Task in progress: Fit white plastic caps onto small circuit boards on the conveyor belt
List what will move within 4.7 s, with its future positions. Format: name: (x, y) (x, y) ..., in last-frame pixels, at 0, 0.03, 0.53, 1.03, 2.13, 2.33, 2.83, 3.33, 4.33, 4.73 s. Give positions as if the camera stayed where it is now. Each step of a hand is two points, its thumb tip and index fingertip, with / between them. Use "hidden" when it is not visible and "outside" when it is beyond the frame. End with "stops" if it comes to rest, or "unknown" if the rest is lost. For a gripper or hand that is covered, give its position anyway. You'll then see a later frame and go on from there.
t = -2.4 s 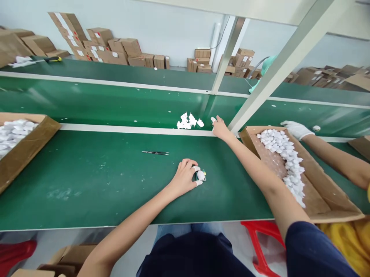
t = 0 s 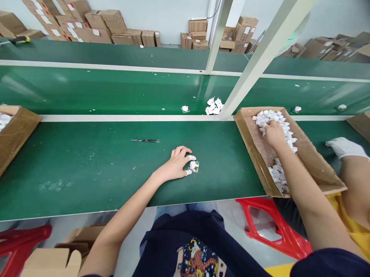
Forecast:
white plastic cap: hidden hidden hidden (257, 133) (254, 130) (253, 129) (257, 127) (222, 154) (196, 165) (196, 165)
right hand: (266, 132)/(266, 130) (266, 132)/(267, 130) (268, 134)/(268, 131) (258, 134)/(260, 134) unknown

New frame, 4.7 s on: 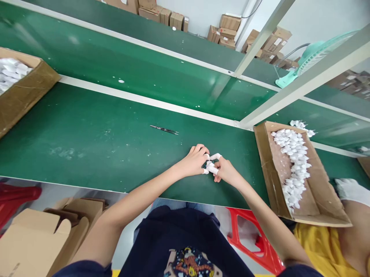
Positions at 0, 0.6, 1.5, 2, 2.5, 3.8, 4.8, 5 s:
small green circuit board: (210, 166) (211, 167) (206, 179) (203, 188) (206, 190) (214, 198) (219, 195) (219, 197)
white plastic cap: (210, 165) (212, 167) (206, 182) hidden hidden (220, 210) (231, 216) (230, 215)
left hand: (205, 168)/(206, 161) (205, 167)/(207, 160) (207, 176)/(207, 164) (200, 176)/(205, 165) (202, 175)/(203, 162) (205, 175)/(203, 161) stops

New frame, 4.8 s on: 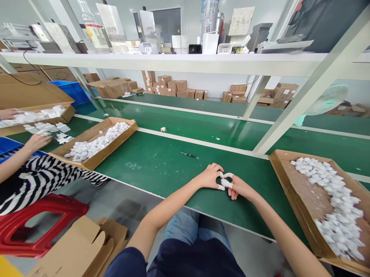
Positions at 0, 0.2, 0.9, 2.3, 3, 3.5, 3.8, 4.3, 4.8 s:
small green circuit board: (223, 182) (222, 181) (223, 174) (273, 125) (273, 125) (273, 125) (273, 125) (273, 125) hidden
small green circuit board: (164, 129) (164, 129) (164, 129) (199, 127) (223, 172) (220, 173) (221, 172) (226, 174) (229, 174)
white plastic cap: (224, 182) (223, 181) (225, 173) (275, 124) (275, 124) (275, 124) (275, 124) (275, 124) hidden
white plastic cap: hidden hidden hidden hidden hidden hidden (293, 169) (237, 176) (238, 179)
left hand: (224, 190)/(222, 178) (223, 190)/(221, 178) (222, 188)/(220, 178) (204, 129)/(201, 126) (224, 169)/(223, 168) (218, 177)/(221, 169) (219, 175)/(221, 166) (222, 178)/(225, 170) (224, 180)/(225, 172)
right hand: (222, 182)/(223, 180) (222, 182)/(222, 179) (224, 178)/(222, 179) (236, 166)/(231, 167) (291, 169)/(281, 164) (298, 178)/(291, 176) (299, 173)/(299, 174) (237, 177)/(237, 177) (238, 182)/(235, 178)

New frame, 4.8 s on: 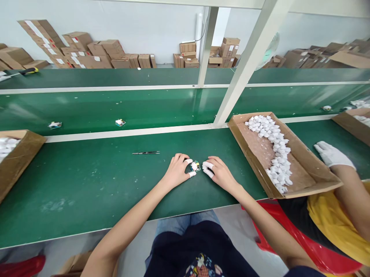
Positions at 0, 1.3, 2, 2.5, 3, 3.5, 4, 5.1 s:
white plastic cap: (205, 165) (194, 166) stops
right hand: (206, 169)/(203, 165) (195, 167)/(196, 164) (195, 164)/(196, 165) (196, 168)/(196, 163) (196, 171)/(196, 164) (198, 168)/(198, 165) (195, 168)/(196, 164) (196, 176)/(198, 169)

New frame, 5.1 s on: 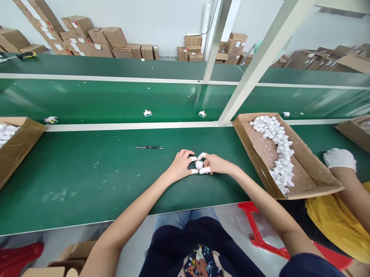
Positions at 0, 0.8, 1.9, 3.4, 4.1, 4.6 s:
small green circuit board: (199, 165) hidden (277, 114) stops
small green circuit board: (148, 113) (148, 113) (189, 152) (195, 159) stops
white plastic cap: (199, 164) hidden (277, 114) stops
left hand: (196, 170)/(197, 160) (186, 161)/(188, 160) (191, 161)/(189, 149) (194, 165)/(193, 156) stops
right hand: (199, 173)/(202, 166) (176, 117)/(176, 109) (241, 127)/(242, 129) (202, 160)/(201, 158) (196, 164)/(202, 162) (195, 159)/(197, 159)

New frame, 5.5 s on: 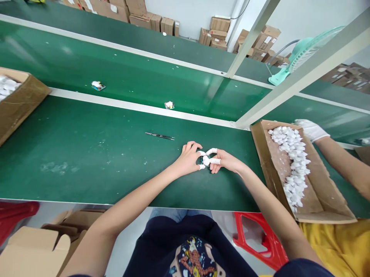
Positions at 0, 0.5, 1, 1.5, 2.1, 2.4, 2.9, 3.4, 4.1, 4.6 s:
small green circuit board: (205, 161) (205, 160) (203, 161) (203, 160) (203, 159) (203, 159) (202, 155) (208, 134) (216, 106) (216, 106)
small green circuit board: (98, 85) (98, 85) (98, 85) (98, 85) (98, 85) (98, 85) (98, 85) (98, 85) (195, 107) (237, 169)
white plastic cap: (206, 160) (206, 160) (205, 161) (204, 159) (204, 159) (204, 159) (202, 155) (208, 133) (216, 106) (216, 106)
left hand: (203, 165)/(203, 157) (203, 166)/(203, 156) (203, 167)/(203, 156) (202, 165)/(203, 155) (202, 166)/(202, 155) (202, 165)/(203, 154) (204, 164)/(204, 147) (200, 156)/(202, 147) (193, 143)/(198, 136) (199, 163)/(203, 152)
right hand: (208, 160)/(207, 156) (206, 164)/(213, 166) (205, 166)/(206, 160) (205, 161)/(209, 159) (205, 157)/(206, 158) (209, 162)/(206, 158) (206, 159)/(211, 157) (195, 108)/(198, 99) (186, 120)/(189, 118) (252, 132)/(248, 129)

